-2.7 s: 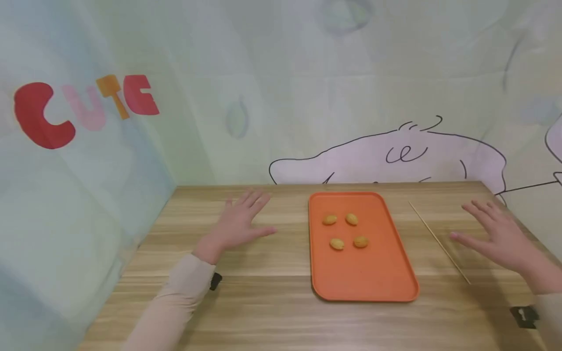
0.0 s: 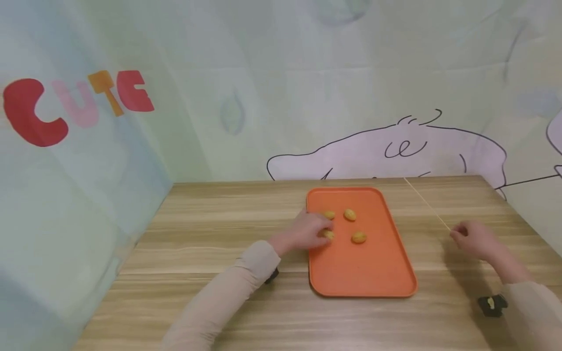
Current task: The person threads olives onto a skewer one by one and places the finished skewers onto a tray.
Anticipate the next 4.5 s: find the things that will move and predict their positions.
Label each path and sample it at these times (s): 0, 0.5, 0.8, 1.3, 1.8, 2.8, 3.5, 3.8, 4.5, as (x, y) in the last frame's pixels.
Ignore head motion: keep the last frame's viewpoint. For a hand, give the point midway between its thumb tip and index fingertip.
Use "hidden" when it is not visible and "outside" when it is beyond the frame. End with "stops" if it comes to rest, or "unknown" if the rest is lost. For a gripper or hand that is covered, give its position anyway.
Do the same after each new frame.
thin wooden skewer: hidden (399, 214) (381, 231) (357, 250) (354, 252) (352, 258) (349, 259) (348, 259) (341, 259)
yellow-green olive: (328, 235) (307, 231) (299, 233) (296, 242) (296, 244) (301, 253) (306, 254) (308, 254) (312, 255)
left hand: (319, 236) (301, 231) (293, 235) (289, 244) (290, 246) (295, 254) (301, 256) (303, 256) (307, 257)

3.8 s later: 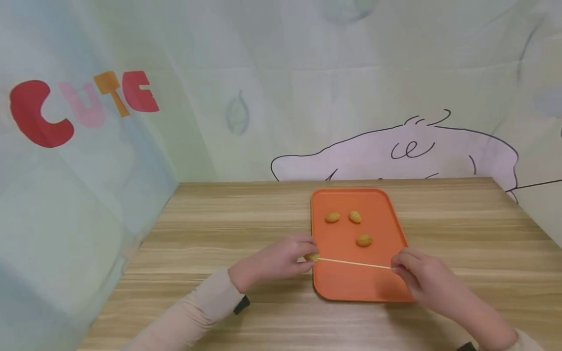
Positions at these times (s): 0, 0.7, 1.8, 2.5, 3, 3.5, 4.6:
thin wooden skewer: (352, 262) (345, 262) (341, 262) (339, 263) (338, 263) (347, 260) (424, 249)
yellow-green olive: (312, 256) (316, 258) (331, 260) (344, 264) (353, 266) (365, 263) (447, 259)
left hand: (307, 258) (310, 259) (323, 261) (338, 265) (346, 267) (356, 264) (362, 233)
right hand: (378, 269) (368, 266) (364, 267) (362, 269) (360, 269) (371, 266) (454, 266)

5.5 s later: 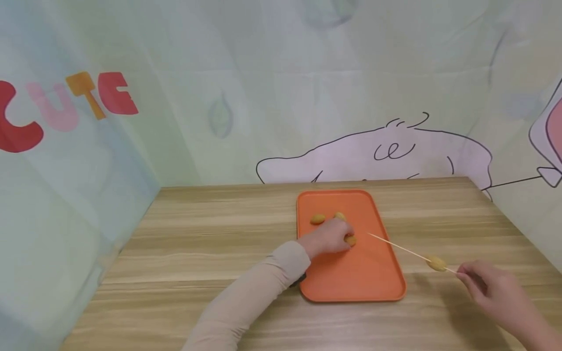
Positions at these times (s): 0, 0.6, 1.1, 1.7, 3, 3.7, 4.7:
thin wooden skewer: (416, 254) (404, 251) (386, 257) (375, 264) (366, 272) (358, 271) (349, 273)
yellow-green olive: (437, 263) (424, 260) (410, 263) (399, 267) (389, 274) (378, 273) (367, 275)
yellow-green olive: (350, 240) (341, 236) (324, 237) (318, 250) (326, 267) (332, 266) (341, 271)
left hand: (336, 242) (330, 239) (316, 237) (309, 251) (318, 270) (324, 269) (334, 272)
right hand: (444, 271) (430, 266) (417, 270) (407, 277) (398, 280) (386, 279) (373, 280)

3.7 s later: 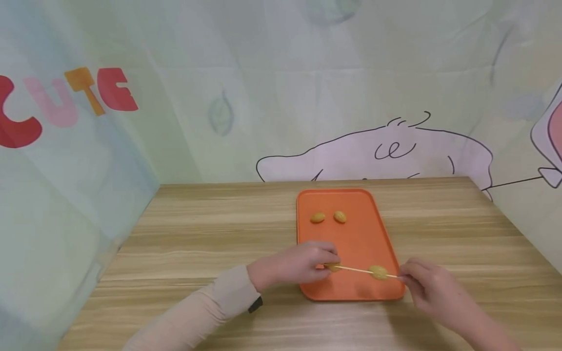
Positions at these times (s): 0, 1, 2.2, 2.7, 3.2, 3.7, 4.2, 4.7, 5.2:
thin wooden skewer: (358, 270) (350, 272) (379, 249) (390, 248) (390, 249) (386, 251) (386, 251) (384, 246) (381, 247)
yellow-green olive: (378, 272) (367, 275) (399, 254) (411, 256) (411, 258) (407, 260) (407, 259) (405, 255) (403, 254)
yellow-green olive: (333, 265) (342, 270) (374, 247) (386, 246) (387, 248) (383, 251) (383, 250) (381, 246) (378, 247)
left hand: (324, 268) (334, 271) (323, 228) (316, 214) (312, 215) (308, 219) (307, 220) (305, 220) (307, 227)
right hand: (387, 278) (374, 279) (405, 260) (418, 265) (417, 266) (413, 268) (412, 268) stops

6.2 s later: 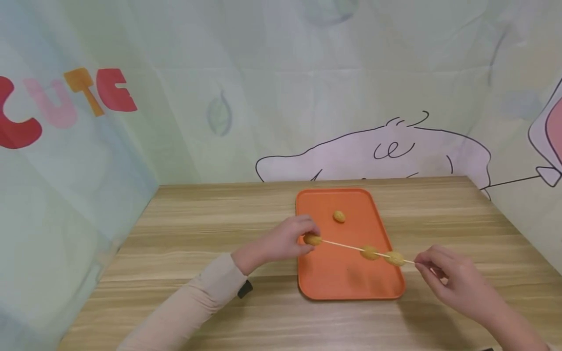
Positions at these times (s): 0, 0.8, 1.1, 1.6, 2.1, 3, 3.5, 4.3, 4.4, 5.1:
thin wooden skewer: (371, 253) (370, 257) (369, 257) (363, 260) (360, 259) (356, 261) (360, 256) (393, 244) (395, 245) (401, 249)
yellow-green olive: (395, 258) (397, 262) (396, 263) (389, 265) (385, 265) (379, 267) (384, 263) (415, 255) (418, 256) (424, 260)
yellow-green olive: (370, 253) (370, 257) (369, 259) (363, 262) (360, 262) (355, 264) (359, 258) (390, 246) (391, 247) (399, 252)
yellow-green olive: (313, 239) (315, 246) (318, 248) (321, 251) (324, 252) (331, 256) (338, 250) (368, 234) (369, 235) (376, 238)
left hand: (306, 243) (309, 249) (312, 252) (315, 255) (317, 256) (325, 261) (331, 253) (328, 223) (329, 219) (333, 212)
right hand: (401, 265) (404, 269) (403, 271) (396, 271) (392, 270) (385, 271) (392, 268) (422, 260) (424, 261) (431, 266)

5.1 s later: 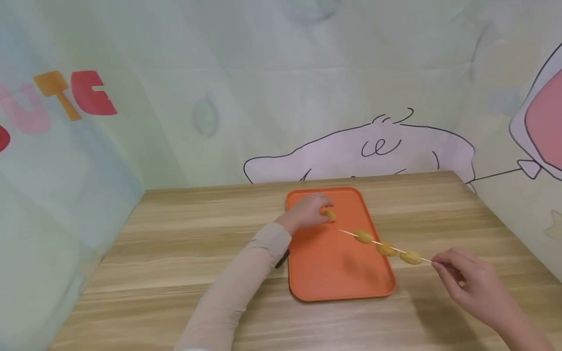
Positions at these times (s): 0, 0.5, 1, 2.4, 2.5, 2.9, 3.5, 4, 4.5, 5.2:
thin wooden skewer: (389, 247) (387, 248) (387, 247) (367, 251) (367, 251) (365, 252) (364, 253) (364, 256) (360, 254) (353, 252)
yellow-green olive: (411, 257) (409, 259) (409, 257) (392, 259) (391, 260) (390, 261) (389, 260) (388, 262) (385, 261) (374, 259)
yellow-green olive: (386, 250) (385, 251) (384, 250) (366, 254) (365, 253) (364, 255) (364, 255) (362, 258) (359, 257) (350, 253)
yellow-green olive: (364, 237) (363, 238) (362, 237) (343, 242) (342, 242) (341, 244) (341, 246) (340, 248) (336, 248) (329, 242)
yellow-green olive: (330, 215) (330, 215) (326, 218) (308, 236) (307, 237) (307, 238) (308, 239) (312, 242) (315, 243) (311, 236)
left hand: (322, 212) (322, 214) (318, 218) (301, 238) (301, 239) (300, 240) (302, 241) (306, 245) (310, 245) (305, 238)
right hand: (418, 263) (417, 262) (417, 262) (399, 264) (398, 264) (396, 266) (398, 267) (398, 269) (393, 268) (379, 267)

